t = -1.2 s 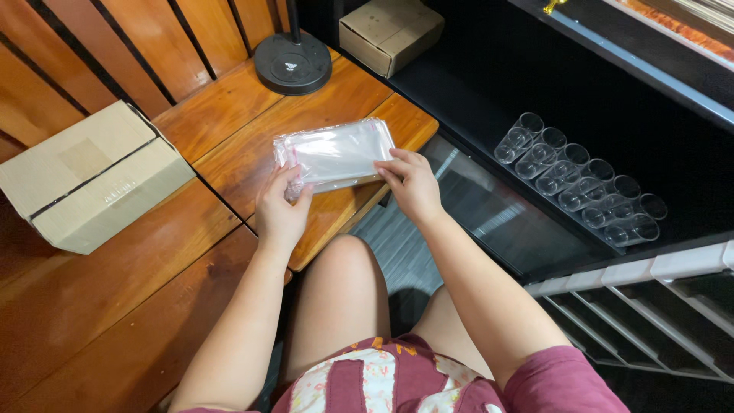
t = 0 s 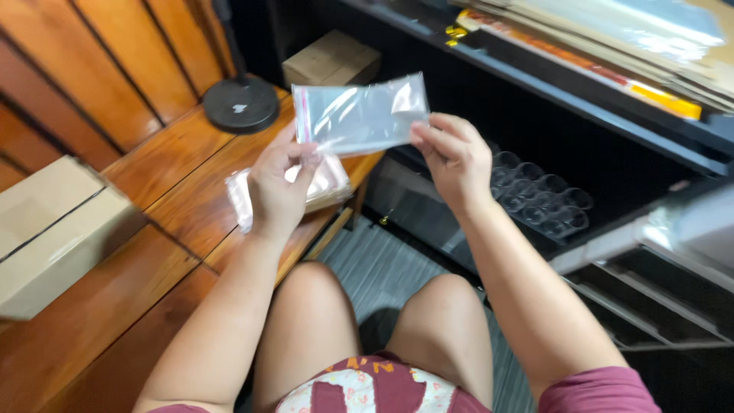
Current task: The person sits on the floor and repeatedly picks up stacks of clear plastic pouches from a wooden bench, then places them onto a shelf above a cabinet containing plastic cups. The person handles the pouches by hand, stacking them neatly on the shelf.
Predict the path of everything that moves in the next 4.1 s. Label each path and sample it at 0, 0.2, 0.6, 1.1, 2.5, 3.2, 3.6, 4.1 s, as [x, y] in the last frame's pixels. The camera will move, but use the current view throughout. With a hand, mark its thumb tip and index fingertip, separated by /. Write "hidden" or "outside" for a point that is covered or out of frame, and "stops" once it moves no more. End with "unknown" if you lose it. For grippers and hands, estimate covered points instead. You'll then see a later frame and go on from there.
clear plastic pouch with pink strip: [360, 116] [429, 64] outside outside [621, 9] [621, 9] [621, 9] hidden
left hand: [315, 154]/[315, 147] [372, 97]/[372, 93] outside unknown
right hand: [414, 136]/[417, 128] [485, 92]/[490, 82] outside outside [563, 121]/[542, 105] [388, 184]/[392, 184] [350, 190]/[352, 188] [316, 199]/[319, 170]

